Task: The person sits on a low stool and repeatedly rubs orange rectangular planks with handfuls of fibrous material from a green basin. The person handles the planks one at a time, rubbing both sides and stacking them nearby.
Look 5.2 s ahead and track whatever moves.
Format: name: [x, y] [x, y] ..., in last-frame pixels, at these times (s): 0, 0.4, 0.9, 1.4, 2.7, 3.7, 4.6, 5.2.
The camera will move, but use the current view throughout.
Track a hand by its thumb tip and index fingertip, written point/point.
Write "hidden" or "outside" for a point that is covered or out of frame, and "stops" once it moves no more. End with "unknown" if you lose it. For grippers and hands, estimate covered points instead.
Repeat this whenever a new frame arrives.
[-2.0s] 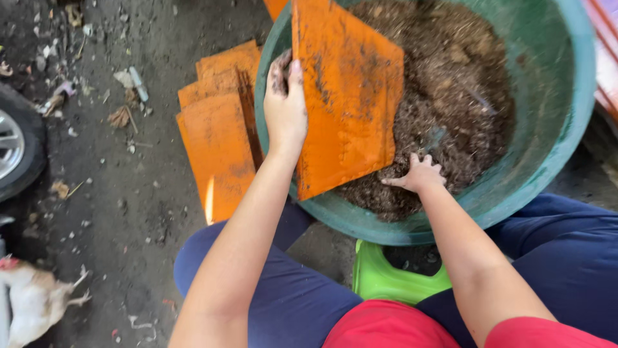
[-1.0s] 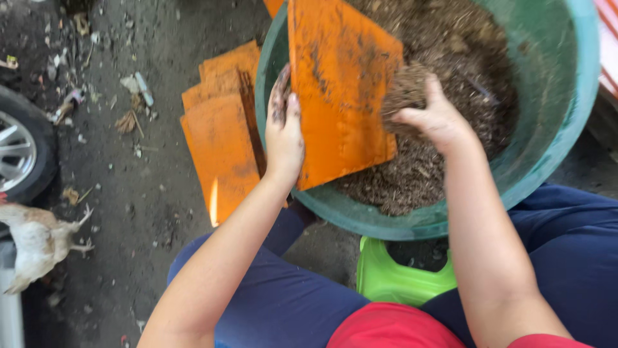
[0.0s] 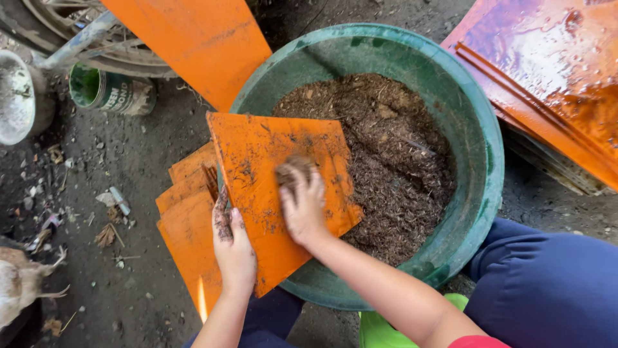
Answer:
orange rectangular plank: [278, 189] [275, 199] [286, 191] [297, 185] [290, 196] [291, 200] [273, 222] [270, 221]
handful of brown fibers: [295, 174] [307, 134] [338, 183] [246, 151] [312, 236] [390, 192] [372, 198] [362, 167]
left hand: [235, 211]/[228, 193] [231, 224]/[223, 207] [243, 217]/[243, 197] [248, 205]/[246, 189] [234, 221]/[231, 203] [261, 226]/[249, 213] [224, 256]/[218, 245] [222, 252]/[213, 240]
right hand: [281, 190]/[288, 169] [301, 140]/[310, 123] [327, 186]/[340, 181] [238, 166]/[247, 144] [303, 249]/[311, 236] [386, 202]/[388, 185] [355, 208]/[370, 188] [350, 181]/[352, 160]

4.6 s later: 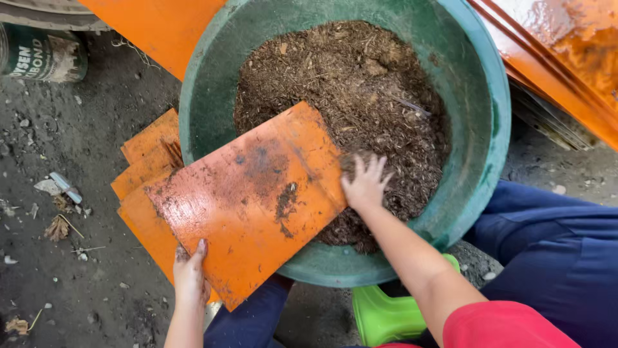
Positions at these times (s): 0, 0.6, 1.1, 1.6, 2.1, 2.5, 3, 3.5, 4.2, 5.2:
orange rectangular plank: [253, 198] [247, 194] [251, 196] [252, 196] [266, 188] [289, 199] [280, 191] [288, 181] [295, 173] [89, 268]
handful of brown fibers: [357, 164] [345, 131] [293, 190] [334, 127] [206, 147] [192, 144] [369, 154] [332, 184] hidden hidden
left hand: [203, 242]/[194, 229] [200, 238]/[187, 226] [176, 230]/[164, 209] [188, 230]/[185, 205] [201, 204]/[207, 189] [219, 190]/[198, 179] [208, 192]/[206, 175] [197, 165]/[186, 154] [279, 179]/[281, 169] [113, 264]/[104, 252]
right hand: [340, 176]/[354, 154] [333, 148]/[334, 125] [284, 206]/[290, 184] [326, 130]/[333, 123] [196, 167]/[189, 143] [187, 163]/[182, 141] [355, 156]/[357, 146] [323, 193]/[317, 179] [380, 208]/[390, 163] [392, 175]/[396, 153]

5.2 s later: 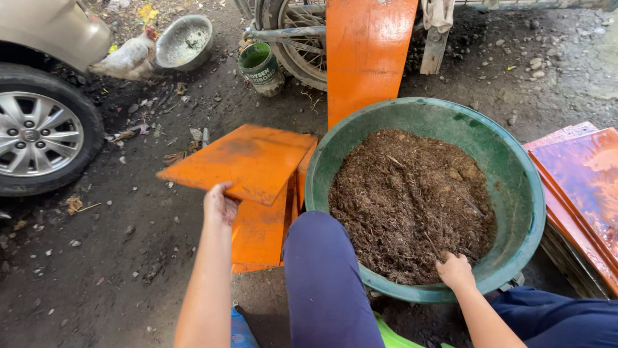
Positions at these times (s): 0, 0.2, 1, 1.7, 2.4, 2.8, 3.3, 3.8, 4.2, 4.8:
orange rectangular plank: [241, 161] [251, 194] stops
orange rectangular plank: [589, 189] [589, 189] [589, 189] [589, 189] [589, 189] [589, 189] [617, 187] [617, 183] outside outside
left hand: [230, 179]/[229, 171] [243, 223]/[246, 217] unknown
right hand: [432, 257]/[441, 246] [436, 257]/[445, 246] [428, 249]/[431, 244] [422, 267]/[427, 259] [428, 226]/[431, 212] outside outside outside/[597, 273] outside outside

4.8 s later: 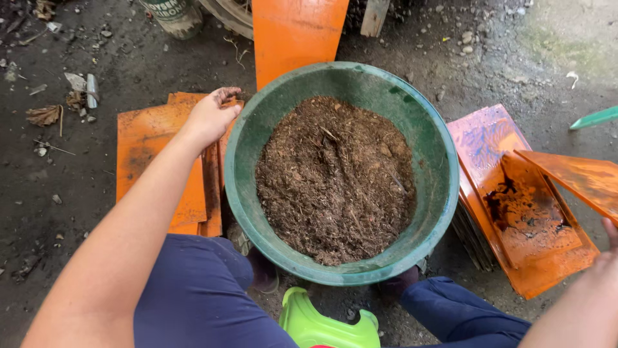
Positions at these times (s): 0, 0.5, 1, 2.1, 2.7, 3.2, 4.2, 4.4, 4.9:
orange rectangular plank: [579, 182] [470, 128] [287, 122] [272, 148] [273, 163] [256, 167] [242, 161] [250, 163] [249, 166]
handful of brown fibers: hidden hidden hidden [313, 237] [314, 176] [295, 171] [287, 183] [257, 154] [301, 167]
left hand: [239, 111]/[238, 96] [256, 81]/[269, 93] [198, 102]/[208, 102] [258, 161]/[239, 137] [254, 172]/[238, 151] [239, 166]/[224, 148] [212, 134]/[201, 131] [227, 141]/[215, 125] [234, 156]/[222, 130]
right hand: outside/[617, 203] [576, 202]/[570, 184] [372, 174]/[365, 174] [308, 264]/[297, 246] [308, 183]/[313, 168] [290, 176]/[293, 172] [280, 178]/[295, 178] [249, 151]/[263, 138] [298, 157]/[308, 156]

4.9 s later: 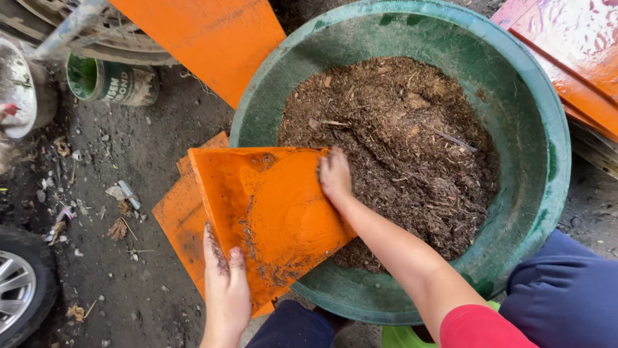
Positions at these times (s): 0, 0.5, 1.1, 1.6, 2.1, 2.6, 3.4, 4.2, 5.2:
orange rectangular plank: [270, 215] [266, 220] [277, 207] [280, 194] [280, 204] [277, 200] [296, 192] [308, 182] [305, 192]
handful of brown fibers: [330, 162] [259, 140] [346, 195] [270, 226] [229, 122] [354, 186] [397, 202] [266, 99] [266, 87]
left hand: [234, 248]/[210, 223] [227, 253]/[204, 227] [231, 238]/[216, 213] [205, 227]/[223, 205] [239, 228]/[224, 205] [239, 219]/[225, 193] [279, 208]/[249, 196] [330, 236]/[295, 200] [327, 239]/[304, 213]
right hand: [321, 156]/[333, 144] [252, 151]/[251, 126] [341, 198]/[343, 182] [261, 244]/[257, 206] [223, 133]/[219, 106] [350, 175]/[353, 161] [399, 219]/[393, 194] [262, 126]/[270, 92] [252, 99]/[266, 61]

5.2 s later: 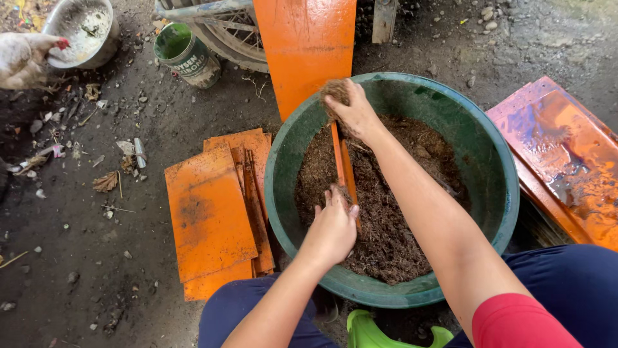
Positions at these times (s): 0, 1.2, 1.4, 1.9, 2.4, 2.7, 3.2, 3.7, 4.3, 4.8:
orange rectangular plank: [345, 169] [337, 149] [334, 147] [325, 172] [298, 186] [287, 193] [281, 196] [290, 196] [302, 191] [295, 191]
handful of brown fibers: [335, 97] [343, 183] [339, 193] [352, 217] [308, 208] [342, 224] [343, 206] hidden hidden hidden
handful of brown fibers: hidden hidden hidden hidden hidden hidden hidden hidden [400, 172] [323, 180]
left hand: [350, 208]/[335, 187] [337, 151]/[326, 144] [333, 147]/[326, 143] [299, 150]/[287, 134] [258, 166]/[243, 160] [248, 172]/[229, 162] [235, 175]/[227, 169] [250, 176]/[244, 172] [265, 172]/[261, 170] [263, 168]/[254, 160]
right hand: [326, 98]/[340, 82] [332, 203]/[337, 186] [330, 207]/[333, 191] [343, 220]/[344, 218] [304, 220]/[304, 204] [336, 222]/[338, 213] [333, 208]/[337, 195] [424, 166]/[430, 155] [383, 183]/[403, 166] [319, 185]/[325, 163]

